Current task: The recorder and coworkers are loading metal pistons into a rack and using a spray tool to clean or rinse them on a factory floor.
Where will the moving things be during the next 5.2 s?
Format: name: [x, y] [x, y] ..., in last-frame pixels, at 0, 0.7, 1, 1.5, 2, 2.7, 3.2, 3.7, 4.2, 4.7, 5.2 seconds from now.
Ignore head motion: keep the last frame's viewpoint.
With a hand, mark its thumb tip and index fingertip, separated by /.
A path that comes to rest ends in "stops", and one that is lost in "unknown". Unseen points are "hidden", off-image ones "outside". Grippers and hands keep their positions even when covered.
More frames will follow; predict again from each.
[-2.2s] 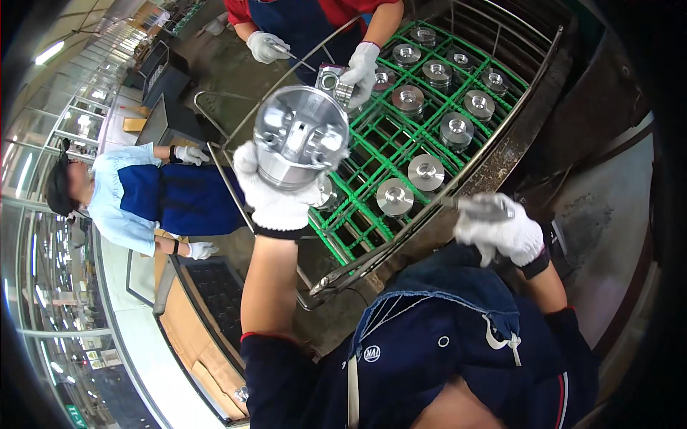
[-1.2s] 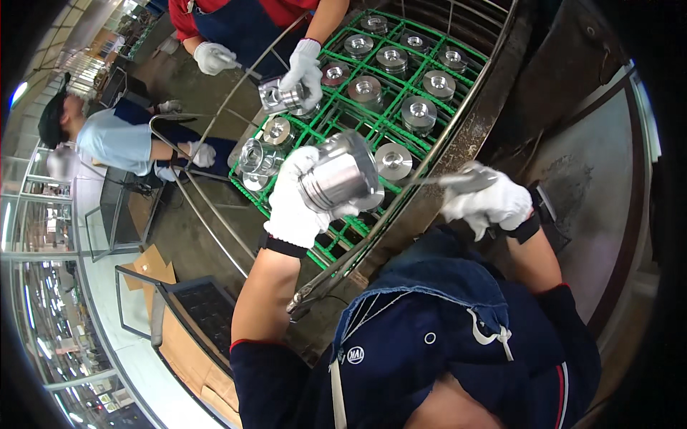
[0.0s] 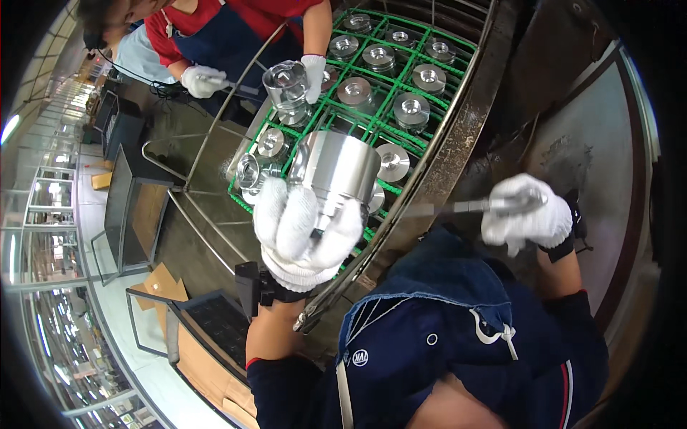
metal spray gun: [505, 203] [500, 188] [490, 175] [459, 198] [420, 194] [301, 170] [421, 158] [481, 190] [494, 178] [483, 180] [466, 183]
silver metal piston: [333, 179] [339, 181] [328, 178] [335, 192] [308, 209] [305, 207] stops
silver metal piston: [375, 198] [375, 198] [375, 198] [375, 198] [375, 198] [375, 198] [368, 193] [366, 197] [334, 168] [325, 170] [293, 173]
left hand: [345, 210]/[357, 206] [350, 208]/[338, 192] [348, 202]/[315, 175] [312, 179]/[313, 180] [292, 229]/[284, 200] [344, 192]/[326, 171] [380, 218]/[375, 179] [382, 212]/[358, 172] [353, 208]/[285, 144] [312, 185]/[277, 151] [229, 162]/[267, 140]
right hand: [493, 226]/[486, 210] [484, 206]/[474, 184] [472, 203]/[463, 180] [447, 228]/[448, 209] [412, 214]/[415, 200] [309, 191]/[318, 174] [418, 181]/[412, 166] [470, 216]/[470, 204] [479, 206]/[479, 203] [459, 212]/[454, 189] [446, 215]/[448, 205]

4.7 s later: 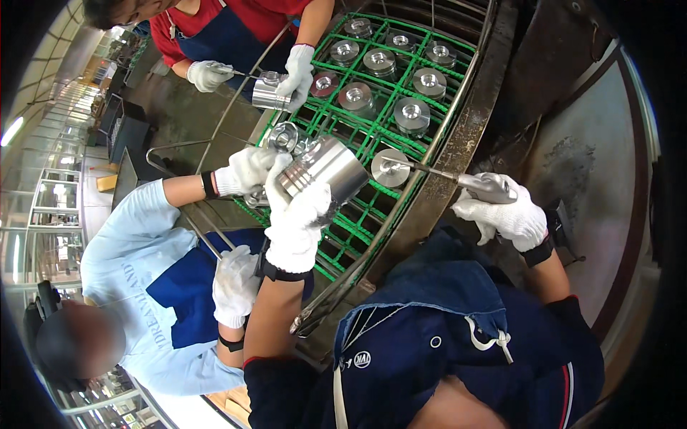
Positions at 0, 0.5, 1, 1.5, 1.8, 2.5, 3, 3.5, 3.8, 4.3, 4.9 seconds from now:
metal spray gun: [483, 187] [466, 190] [441, 204] [484, 199] [474, 198] [453, 208] [443, 202] [388, 167] [364, 197] [416, 195] [425, 196]
silver metal piston: [325, 177] [294, 180] [331, 186] [309, 177] [308, 177] [299, 165] [330, 197] [319, 216] stops
silver metal piston: [283, 215] [283, 215] [283, 215] [283, 215] [283, 215] [283, 215] [283, 215] [283, 215] [283, 215] [292, 208] [251, 205]
left hand: [313, 192]/[279, 158] [233, 168]/[269, 147] [317, 191]/[329, 164] [335, 205]/[284, 138] [253, 147]/[312, 140] [275, 177]/[300, 154] [313, 195]/[314, 195] [306, 213]/[317, 229] [294, 210]/[286, 216] [293, 200]/[295, 203] [279, 217]/[241, 197]
right hand: [458, 219]/[454, 195] [444, 221]/[448, 211] [424, 231]/[415, 212] [467, 226]/[461, 205] [449, 217]/[440, 196] [442, 219]/[439, 203] [432, 224]/[436, 211] [383, 183]/[391, 166] [369, 210]/[374, 194] [405, 216]/[416, 203] [414, 223]/[412, 211]

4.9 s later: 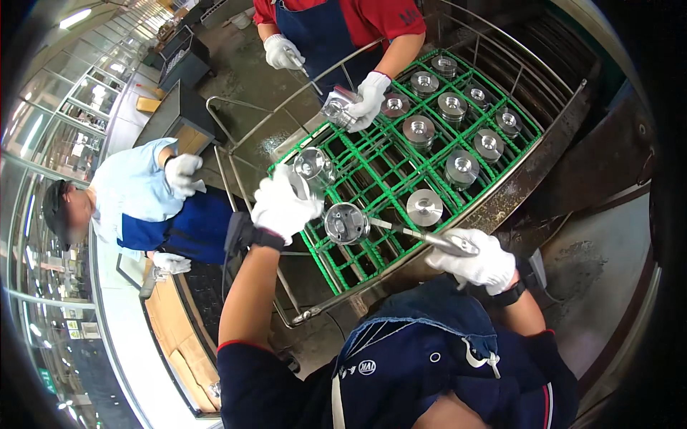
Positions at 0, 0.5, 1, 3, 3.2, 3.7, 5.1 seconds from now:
metal spray gun: [451, 245] [509, 244] [507, 249] [495, 251] [484, 248] [471, 266] [460, 237]
silver metal piston: [297, 189] [380, 180] [384, 185] [374, 195] [376, 196] [369, 185] [358, 207]
left hand: [311, 208]/[283, 174] [367, 178]/[355, 147] [398, 206]/[362, 147] [338, 164]/[396, 178] [341, 166]/[393, 179] [347, 177]/[374, 177] [354, 207]/[342, 197]
right hand: [433, 265]/[434, 253] [485, 262]/[491, 240] [485, 268]/[487, 245] [467, 271]/[469, 250] [455, 261]/[459, 236] [447, 286]/[453, 280] [445, 261]/[448, 246]

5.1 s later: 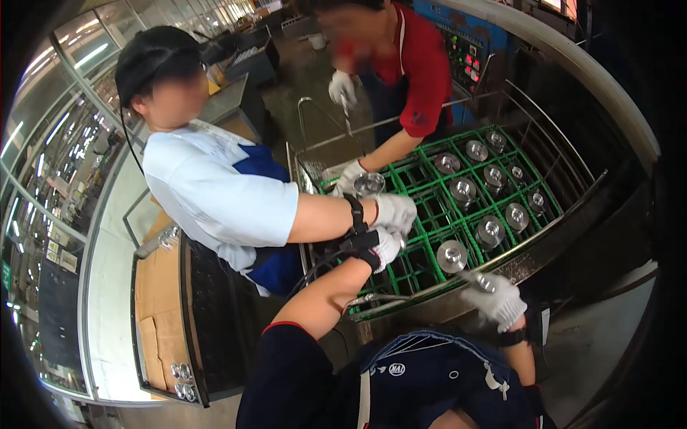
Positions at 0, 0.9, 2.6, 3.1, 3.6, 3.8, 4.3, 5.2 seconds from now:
metal spray gun: [480, 282] [548, 252] [555, 254] [555, 266] [570, 261] [565, 269] [561, 274] [542, 293]
silver metal piston: [452, 256] [452, 256] [452, 256] [452, 256] [452, 256] [452, 256] [452, 256] [435, 260]
left hand: [388, 242]/[380, 230] [418, 244]/[430, 225] unknown
right hand: [464, 298]/[467, 289] [538, 265]/[538, 262] [548, 268]/[543, 259] [549, 280]/[543, 273] [561, 275]/[561, 275] [557, 285]/[554, 279] [561, 283]/[556, 284] [535, 309]/[531, 302]

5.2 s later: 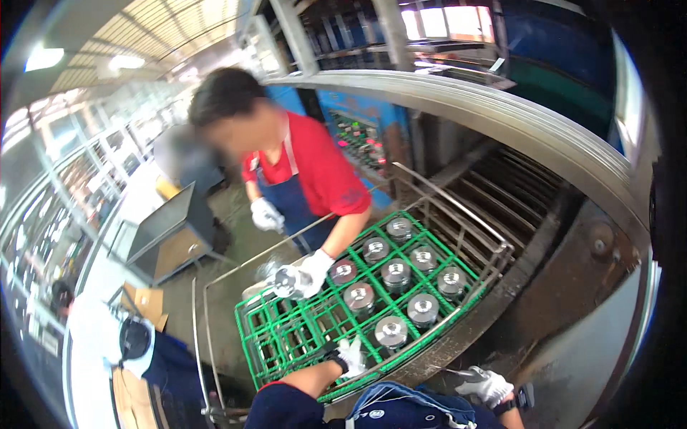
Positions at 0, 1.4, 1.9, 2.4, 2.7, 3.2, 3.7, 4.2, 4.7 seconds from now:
metal spray gun: [469, 374] [437, 348] [444, 354] [411, 353] [416, 348] [411, 365] [435, 358] [425, 355] [412, 367]
silver metal piston: [352, 359] [325, 323] [323, 328] [338, 341] [331, 340] [319, 327] [328, 328] [330, 325] [331, 334]
left hand: [368, 353]/[358, 337] [344, 339]/[299, 299] [277, 321]/[307, 307] [341, 355]/[330, 303] [333, 343]/[324, 304] [293, 314]/[328, 312] [343, 342]/[302, 306] [314, 319]/[316, 301] [316, 326]/[317, 325]
right hand: [459, 394]/[459, 383] [417, 363]/[421, 349] [425, 372]/[430, 360] [397, 372]/[395, 356] [399, 373]/[393, 360] [390, 382]/[390, 365] [411, 376]/[417, 363] [403, 374]/[405, 359] [397, 384]/[403, 377]

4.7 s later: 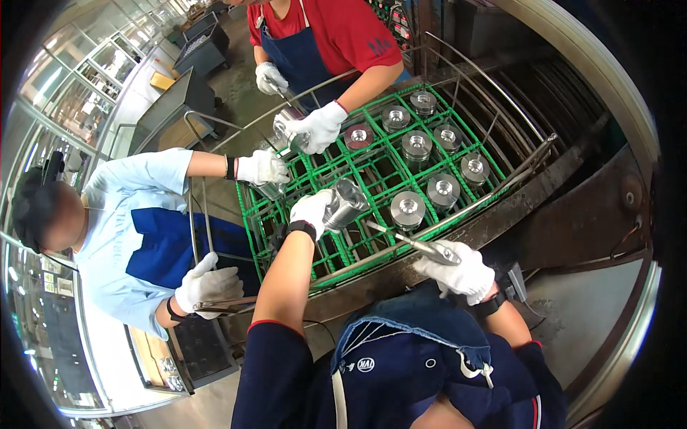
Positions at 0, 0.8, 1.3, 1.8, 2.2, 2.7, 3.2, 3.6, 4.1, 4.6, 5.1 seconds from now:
metal spray gun: [436, 252] [472, 231] [494, 271] [504, 248] [477, 233] [467, 256] [492, 230] [451, 211] [469, 218] [463, 220] [489, 232]
silver metal piston: [407, 210] [407, 210] [407, 207] [403, 187] [351, 192] [338, 191] [366, 173] [384, 191] [356, 166] [365, 173] [375, 168]
left hand: [326, 195]/[327, 194] [391, 186]/[383, 180] [418, 225]/[404, 186] [417, 204]/[390, 169] [369, 222]/[302, 170] [361, 211]/[303, 168] [347, 183]/[349, 147] [370, 175]/[383, 159] [328, 155]/[369, 155] [343, 155]/[375, 158] [327, 141]/[372, 149]
right hand: [418, 270]/[423, 263] [457, 248]/[457, 238] [487, 280]/[493, 272] [492, 272]/[490, 266] [461, 246]/[459, 231] [448, 267]/[450, 247] [472, 245]/[472, 238] [438, 233]/[429, 216] [454, 235]/[451, 225] [443, 232]/[443, 222] [468, 244]/[469, 230]

